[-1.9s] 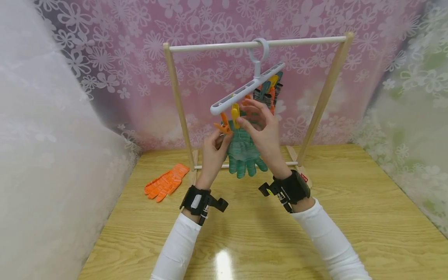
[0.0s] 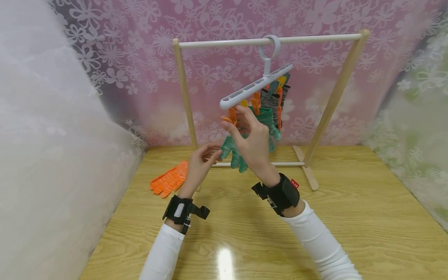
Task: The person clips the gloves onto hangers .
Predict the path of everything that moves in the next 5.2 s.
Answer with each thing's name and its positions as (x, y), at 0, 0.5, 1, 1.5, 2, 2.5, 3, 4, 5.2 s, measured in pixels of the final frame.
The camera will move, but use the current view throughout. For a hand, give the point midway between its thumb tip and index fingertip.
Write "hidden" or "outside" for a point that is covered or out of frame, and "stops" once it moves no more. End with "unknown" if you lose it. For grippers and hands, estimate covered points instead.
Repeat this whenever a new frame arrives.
orange knit glove: (171, 180) (171, 180) (179, 180) (180, 180) (177, 187) (175, 203) (175, 219) (209, 219) (222, 201)
left hand: (224, 148) (198, 156) (192, 166) (189, 172) (188, 178) (185, 192) (187, 209) (220, 208) (230, 177)

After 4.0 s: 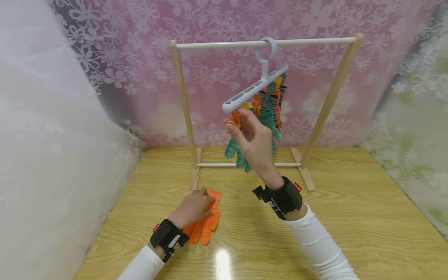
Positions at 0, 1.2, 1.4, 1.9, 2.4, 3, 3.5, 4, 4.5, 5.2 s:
orange knit glove: (205, 217) (219, 200) (218, 199) (218, 198) (220, 199) (222, 199) (230, 183) (234, 173) (234, 167) (238, 165)
left hand: (217, 207) (227, 177) (223, 176) (221, 180) (228, 177) (231, 175) (235, 164) (234, 150) (231, 143) (233, 140)

